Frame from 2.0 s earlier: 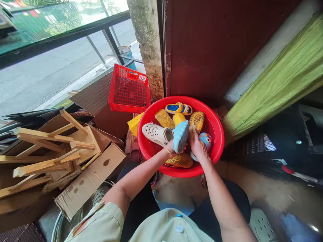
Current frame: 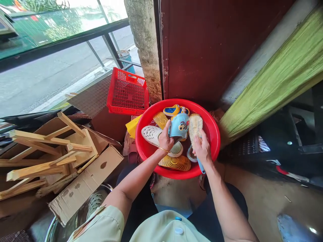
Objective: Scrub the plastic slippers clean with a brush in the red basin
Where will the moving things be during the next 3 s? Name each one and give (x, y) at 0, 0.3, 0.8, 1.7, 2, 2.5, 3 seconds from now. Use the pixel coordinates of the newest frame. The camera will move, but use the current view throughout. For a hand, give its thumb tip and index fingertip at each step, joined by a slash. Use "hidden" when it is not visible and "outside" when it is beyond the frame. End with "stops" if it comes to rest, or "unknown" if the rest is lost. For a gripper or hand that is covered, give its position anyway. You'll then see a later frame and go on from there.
scrub brush with blue handle: (196, 133) (198, 129) (195, 137) (195, 142) (195, 140) (193, 131) (183, 140)
light blue cartoon slipper: (179, 126) (180, 128) (181, 121) (182, 125) (183, 120) (173, 119) (176, 114)
left hand: (175, 137)/(170, 122) (173, 135)/(173, 122) (178, 132)/(170, 118) (182, 135)/(181, 121) (184, 128)/(178, 116) (168, 120)/(178, 117) (176, 122)/(174, 114)
right hand: (196, 138)/(199, 130) (198, 141)/(204, 130) (193, 140)/(198, 130) (194, 136)/(192, 132) (193, 137)/(192, 133) (193, 139)/(196, 131) (187, 147)/(185, 139)

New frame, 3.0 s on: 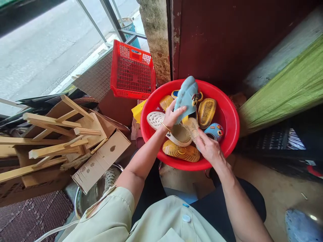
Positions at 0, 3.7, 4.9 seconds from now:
scrub brush with blue handle: (193, 130) (219, 137) (225, 138)
light blue cartoon slipper: (186, 99) (169, 116) (179, 113)
small yellow slipper with blue trim: (206, 112) (206, 112) (217, 109)
left hand: (186, 108)/(184, 99) (167, 114)/(164, 108) (210, 114)/(208, 107)
right hand: (197, 139)/(195, 130) (209, 142)/(225, 129) (223, 143)/(227, 135)

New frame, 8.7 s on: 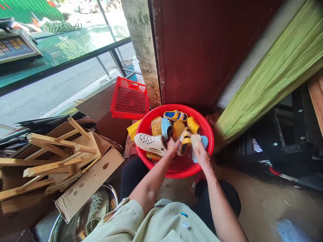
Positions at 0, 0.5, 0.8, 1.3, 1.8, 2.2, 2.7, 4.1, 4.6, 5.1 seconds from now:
scrub brush with blue handle: (196, 143) (197, 143) (199, 142) (184, 136) (183, 148) (183, 151) (184, 146) (194, 148) (189, 153) (199, 174)
small yellow slipper with blue trim: (185, 141) (184, 160) stops
small yellow slipper: (178, 130) (179, 130) (179, 136) (174, 142) (176, 144) (177, 146) (175, 147) stops
left hand: (180, 141)/(174, 136) (182, 141)/(176, 136) (178, 147)/(175, 139) (178, 150)/(174, 144) unknown
right hand: (197, 148)/(199, 142) (195, 148)/(198, 142) (197, 148)/(201, 141) (184, 144)/(186, 136) (183, 158)/(187, 149) (184, 162)/(186, 150) (184, 157)/(186, 147) (192, 163)/(196, 151) (190, 163)/(192, 152) (201, 179)/(203, 172)

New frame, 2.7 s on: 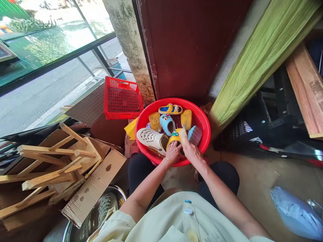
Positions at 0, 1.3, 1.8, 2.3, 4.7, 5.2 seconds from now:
scrub brush with blue handle: (183, 136) (192, 136) (189, 141) (200, 158) (192, 141) (207, 145)
small yellow slipper: (175, 138) (177, 140) (176, 139) (178, 140) hidden (186, 130)
left hand: (180, 152)/(183, 146) (183, 141)/(181, 148) (180, 143)/(180, 149) (178, 140)/(178, 146) unknown
right hand: (184, 146)/(185, 137) (193, 149)/(195, 138) (191, 150)/(191, 140) (203, 162)/(203, 156) (193, 143)/(196, 137) (207, 148)/(206, 145)

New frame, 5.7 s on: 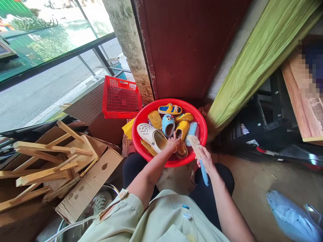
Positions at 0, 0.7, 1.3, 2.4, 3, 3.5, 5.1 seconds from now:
scrub brush with blue handle: (195, 145) (200, 141) (215, 138) (183, 145) (165, 140) (160, 123) (180, 140)
white perforated clog: (152, 137) (161, 138) (144, 131) stops
yellow slipper with green insole: (148, 147) (148, 147) hidden (162, 138) (159, 140) (159, 147) (163, 135)
left hand: (182, 146)/(182, 139) (170, 137)/(165, 126) (147, 141)/(147, 141) (161, 135)/(157, 130) (160, 131)/(159, 133) (165, 137)/(163, 135) (164, 134)/(163, 125)
right hand: (198, 147)/(197, 146) (204, 146)/(198, 148) (215, 144)/(205, 153) (188, 150)/(182, 148) (170, 150)/(169, 140) (161, 132)/(160, 122) (170, 146)/(183, 137)

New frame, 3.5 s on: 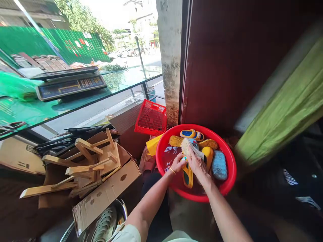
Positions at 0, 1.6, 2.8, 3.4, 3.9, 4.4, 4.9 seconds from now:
scrub brush with blue handle: (187, 148) (206, 170) (201, 163) (194, 176) (197, 176) (194, 159) (196, 148)
yellow slipper with green insole: (187, 173) (194, 161) (190, 166) (189, 164) (188, 164) (190, 174) (187, 169)
left hand: (189, 163)/(187, 160) (190, 160)/(189, 151) (193, 173)/(190, 157) (188, 158)/(184, 153) (187, 166)/(183, 158) (194, 167)/(190, 166) (189, 165)/(188, 161)
right hand: (187, 157)/(187, 147) (195, 174)/(208, 167) (204, 175)/(205, 167) (195, 185)/(196, 176) (202, 187)/(200, 179) (194, 166)/(193, 159) (196, 156)/(197, 149)

